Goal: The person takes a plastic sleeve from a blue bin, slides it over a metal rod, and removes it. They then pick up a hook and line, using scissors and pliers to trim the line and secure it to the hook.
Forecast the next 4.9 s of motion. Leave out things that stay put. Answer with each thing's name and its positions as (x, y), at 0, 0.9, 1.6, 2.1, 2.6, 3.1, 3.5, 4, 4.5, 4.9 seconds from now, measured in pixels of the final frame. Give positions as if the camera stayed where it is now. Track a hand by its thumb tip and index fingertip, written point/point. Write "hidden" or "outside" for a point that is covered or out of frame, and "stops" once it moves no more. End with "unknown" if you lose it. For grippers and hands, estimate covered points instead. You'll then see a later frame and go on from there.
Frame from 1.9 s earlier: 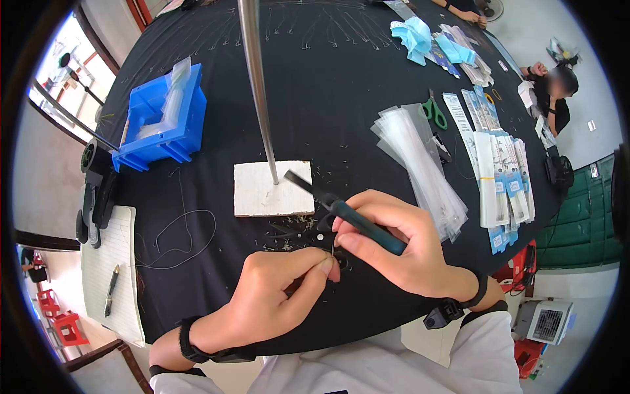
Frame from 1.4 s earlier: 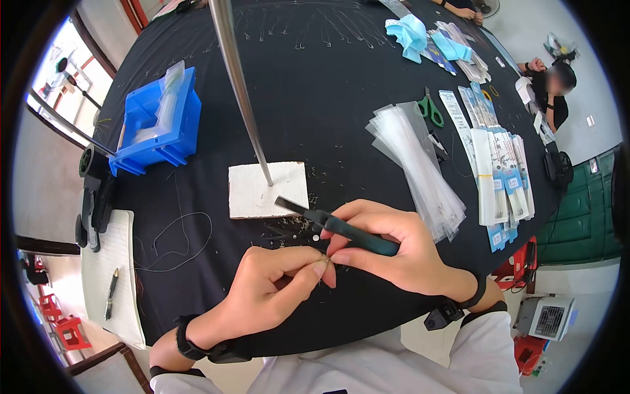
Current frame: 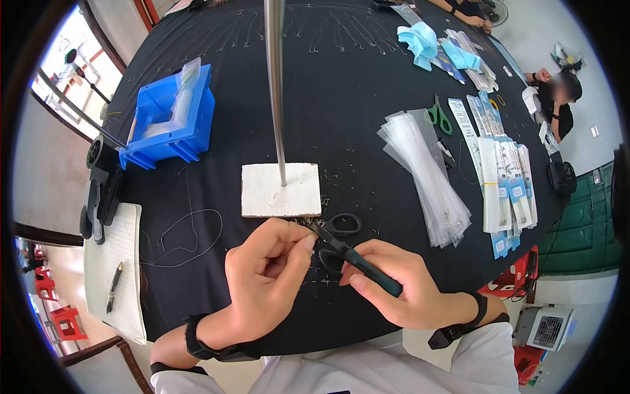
black pliers with teal handles: (346, 252) (343, 250) (343, 250) (344, 239) (339, 238) (335, 238) (338, 238) (327, 223) (323, 210) (310, 154)
fishing hook with line: (313, 230) (309, 228) (309, 228) (311, 225) (310, 223) (309, 220) (306, 213) (283, 191) (273, 181) (266, 186)
left hand: (303, 240)/(305, 242) (302, 236)/(299, 242) (300, 234)/(302, 240) (301, 230)/(307, 235) (302, 223)/(305, 232) (301, 225)/(302, 230) (295, 228)/(293, 232) (276, 211)/(278, 214) (265, 200)/(264, 204) (260, 202)/(259, 209)
right hand: (352, 282)/(348, 275) (343, 277)/(351, 265) (350, 274)/(352, 268) (355, 265)/(350, 265) (350, 268)/(346, 261) (347, 269)/(340, 256) (349, 270)/(345, 260) (336, 257)/(341, 248) (343, 236)/(344, 229) (303, 214)/(315, 163)

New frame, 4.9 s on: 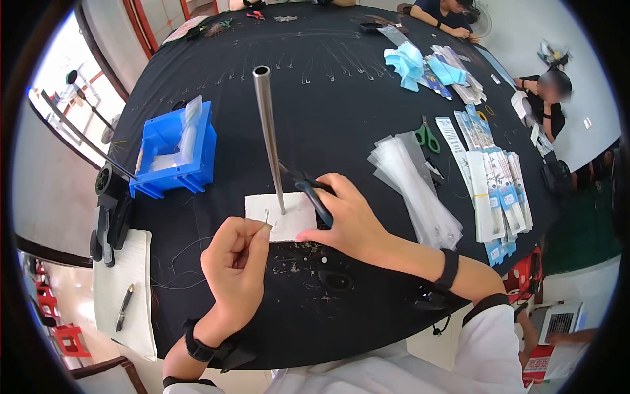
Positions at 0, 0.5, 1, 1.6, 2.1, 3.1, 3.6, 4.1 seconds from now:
black pliers with teal handles: (305, 184) (300, 179) (330, 159) (314, 193) (324, 205) (326, 197) (332, 179) (332, 173)
metal rod on white wooden base: (281, 216) (281, 205) (290, 169) stops
fishing hook with line: (267, 216) (284, 220) (279, 195) (275, 193) (283, 199) (287, 199) (301, 214) (314, 229)
left hand: (262, 230)/(262, 236) (276, 233)/(278, 237) (271, 206)/(277, 208) (268, 206)/(272, 207) (275, 210)/(280, 211) (275, 212)/(280, 213) (286, 221)/(291, 221) (294, 238)/(301, 231)
right hand: (302, 239)/(310, 192) (299, 229)/(310, 181) (334, 183)/(326, 172) (322, 218)/(321, 201) (320, 226)/(336, 213) (329, 206)/(336, 204) (337, 197)/(347, 188) (331, 220)/(328, 212)

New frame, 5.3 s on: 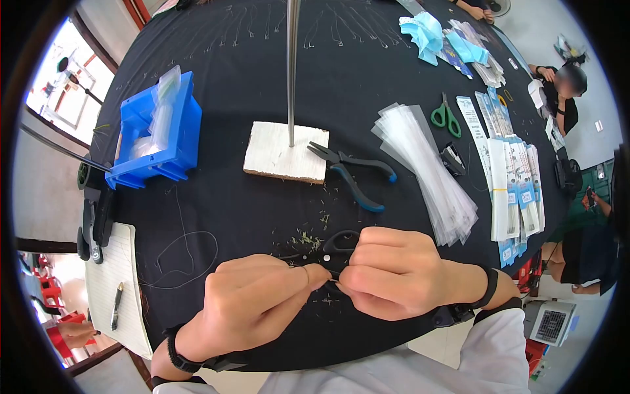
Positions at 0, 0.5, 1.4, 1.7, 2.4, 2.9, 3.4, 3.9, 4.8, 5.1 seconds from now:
black scissors: (327, 258) (327, 258) (327, 258) (327, 258) (327, 258) (327, 258) (324, 257) (338, 271) stops
fishing hook with line: (333, 281) (270, 241) (326, 301) (326, 305) (325, 295) (324, 291) (296, 268) (290, 263) stops
left hand: (307, 281)/(316, 276) (270, 273)/(279, 267) (303, 304)/(310, 297) (305, 308)/(311, 302) (305, 297)/(312, 288) (308, 296)/(314, 289) (276, 268)/(278, 264) (271, 259)/(276, 255) stops
right hand: (349, 280)/(350, 281) (365, 285)/(369, 288) (331, 298)/(337, 294) (335, 304)/(338, 300) (336, 304)/(338, 303) (340, 280)/(337, 282) (348, 277)/(353, 250) (353, 306)/(345, 278) (349, 294)/(350, 278) (350, 294)/(351, 279)

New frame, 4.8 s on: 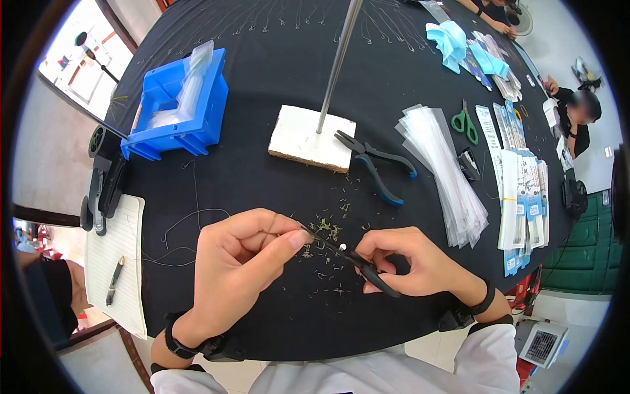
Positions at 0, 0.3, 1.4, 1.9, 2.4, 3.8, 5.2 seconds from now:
black scissors: (352, 258) (353, 259) (356, 232) stops
fishing hook with line: (318, 240) (317, 240) (356, 262) (375, 235) (359, 287) (424, 217) (340, 282)
left hand: (298, 233)/(304, 233) (298, 233)/(304, 232) (317, 251)/(333, 252) (279, 231)/(320, 247) (284, 256)/(328, 282) (256, 263)/(274, 276) (267, 238)/(455, 251)
right hand: (366, 283)/(368, 267) (367, 283)/(369, 267) (369, 267)/(369, 265) (376, 240)/(386, 241) (357, 283)/(364, 274) (431, 227)/(426, 244) (333, 255)/(346, 252)

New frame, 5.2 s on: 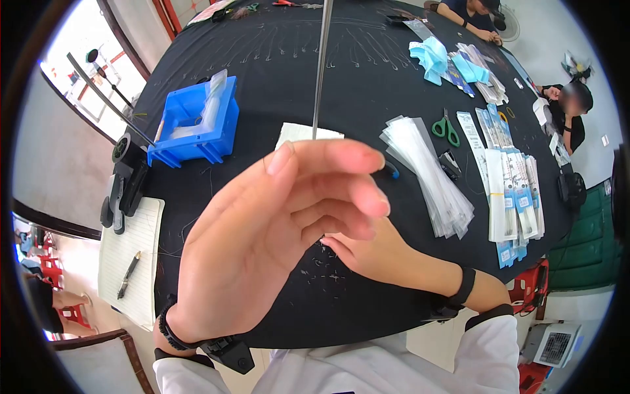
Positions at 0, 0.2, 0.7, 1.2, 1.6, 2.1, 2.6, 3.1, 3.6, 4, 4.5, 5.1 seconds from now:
fishing hook with line: (323, 239) (321, 252) (360, 305) (417, 169) (360, 208) (332, 271) (342, 259) (346, 258) (344, 251) (326, 220) (319, 200) (299, 190)
left hand: (266, 136)/(355, 158) (263, 106)/(357, 108) (231, 113)/(274, 111) (325, 209)/(343, 252) (277, 184)/(333, 230) (291, 189)/(334, 192) (336, 252)/(345, 272) (339, 261)/(344, 273) (334, 252)/(341, 266) (314, 223)/(324, 245) (303, 204)/(313, 229) (288, 198)/(309, 216)
right hand: (326, 239)/(337, 237) (322, 256)/(332, 253) (366, 309)/(381, 301) (437, 172)/(433, 183) (367, 208)/(381, 208) (340, 279)/(354, 273) (361, 264)/(366, 258) (359, 263)/(367, 253) (357, 256)/(361, 246) (351, 233)/(343, 219) (324, 250)/(315, 258) (343, 247)/(336, 258)

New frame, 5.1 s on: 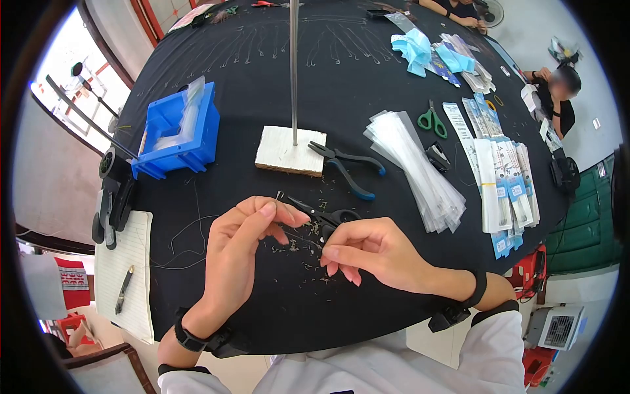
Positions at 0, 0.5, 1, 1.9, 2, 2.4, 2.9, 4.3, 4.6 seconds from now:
black pliers with teal handles: (336, 157) (336, 157) (336, 157) (336, 157) (336, 157) (335, 155) (331, 183) (329, 191) (325, 194)
fishing hook with line: (279, 196) (299, 218) (327, 256) (321, 249) (316, 239) (297, 217) (287, 187) stops
left hand: (267, 205)/(290, 223) (287, 232)/(306, 248) (317, 262)/(332, 272) (308, 254)/(319, 260) (303, 247)/(313, 253) (288, 224)/(302, 231) (278, 196)/(290, 200) (283, 203)/(291, 201) (283, 201)/(291, 202)
right hand: (328, 252)/(322, 262) (323, 251)/(311, 240) (342, 256)/(337, 246) (335, 248)/(331, 237) (337, 233)/(337, 213) (344, 184)/(355, 170) (332, 203)/(344, 192) (347, 207)/(341, 190) (340, 211)/(340, 197)

